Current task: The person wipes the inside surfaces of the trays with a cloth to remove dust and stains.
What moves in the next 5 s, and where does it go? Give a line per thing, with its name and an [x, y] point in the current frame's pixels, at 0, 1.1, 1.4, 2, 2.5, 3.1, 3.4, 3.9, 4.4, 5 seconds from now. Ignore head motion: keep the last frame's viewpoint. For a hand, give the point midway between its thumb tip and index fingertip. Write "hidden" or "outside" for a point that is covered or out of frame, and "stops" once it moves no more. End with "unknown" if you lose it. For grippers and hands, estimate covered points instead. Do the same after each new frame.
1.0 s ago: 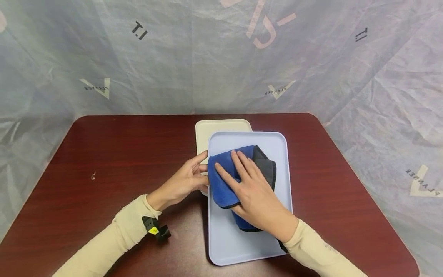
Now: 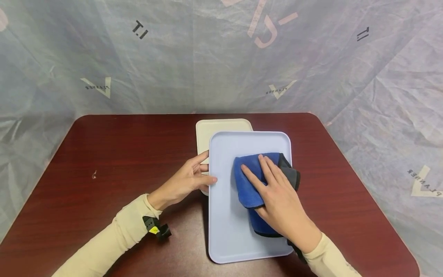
blue and gray cleaning cloth: [265, 192] [251, 190] [243, 190] [253, 191] [280, 198] [269, 196] [246, 191] [243, 203] [260, 199] [280, 206]
left hand: [219, 164] [218, 163] [214, 157] stops
right hand: [248, 183] [234, 186] [224, 191] [237, 188] [262, 184] [252, 185] [230, 191] [226, 207] [243, 190] [265, 193]

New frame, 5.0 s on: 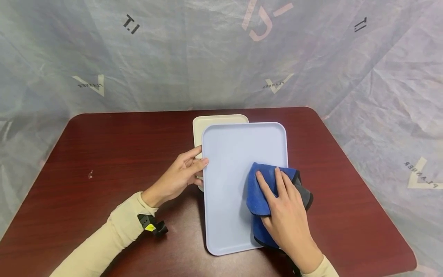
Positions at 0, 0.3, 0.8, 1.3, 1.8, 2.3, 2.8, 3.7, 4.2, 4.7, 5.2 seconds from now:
blue and gray cleaning cloth: [277, 202] [266, 199] [239, 200] [241, 209] [261, 200] [273, 213] [264, 206] [248, 209] [276, 210] [276, 216] [248, 211]
right hand: [262, 189] [249, 186] [221, 201] [224, 212] [244, 191] [258, 199] [245, 196] [233, 208] [258, 196] [259, 201] [234, 206]

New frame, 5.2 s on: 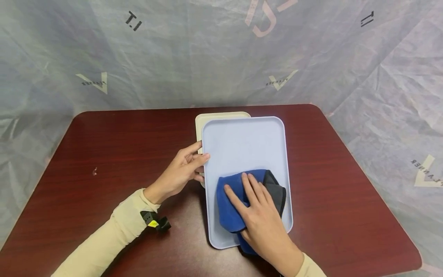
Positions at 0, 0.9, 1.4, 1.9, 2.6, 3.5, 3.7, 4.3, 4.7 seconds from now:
blue and gray cleaning cloth: [251, 209] [243, 217] [274, 208] [278, 225] [250, 214] [243, 223] [254, 216] [279, 225] [281, 231]
right hand: [237, 204] [229, 221] [258, 197] [262, 211] [234, 212] [229, 225] [240, 213] [267, 211] [269, 215]

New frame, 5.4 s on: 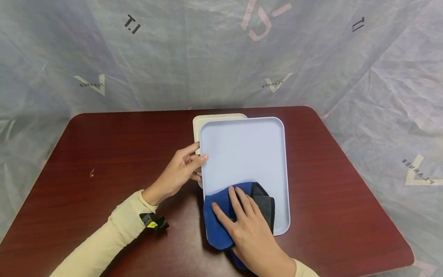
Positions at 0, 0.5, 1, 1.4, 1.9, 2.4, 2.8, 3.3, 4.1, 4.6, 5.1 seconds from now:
blue and gray cleaning cloth: [239, 222] [241, 230] [256, 221] [276, 222] [277, 233] [243, 228] [236, 232] [241, 233] [268, 229] [265, 231] [235, 229]
right hand: [223, 224] [223, 236] [244, 214] [266, 209] [263, 219] [218, 233] [208, 243] [223, 236] [258, 211] [252, 216] [219, 224]

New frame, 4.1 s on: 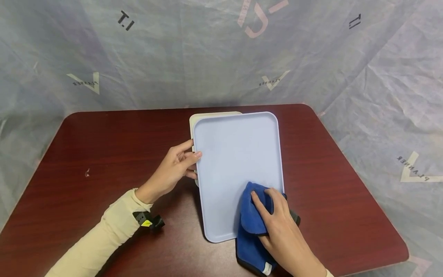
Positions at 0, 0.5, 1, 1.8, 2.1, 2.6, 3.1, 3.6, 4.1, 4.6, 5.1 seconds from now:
blue and gray cleaning cloth: [266, 228] [263, 229] [233, 228] [237, 241] [253, 234] [266, 233] [269, 237] [237, 234] [234, 241] [242, 237] [267, 234]
right hand: [256, 210] [250, 215] [216, 224] [221, 244] [241, 223] [257, 216] [256, 221] [224, 232] [215, 246] [230, 233] [257, 217]

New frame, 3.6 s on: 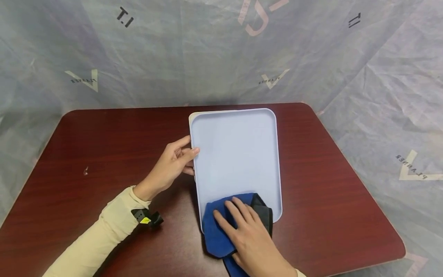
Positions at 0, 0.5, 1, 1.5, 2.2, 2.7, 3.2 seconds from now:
blue and gray cleaning cloth: [237, 232] [235, 240] [242, 236] [267, 232] [268, 237] [241, 237] hidden
right hand: [224, 230] [215, 244] [230, 232] [257, 215] [253, 223] [224, 236] unknown

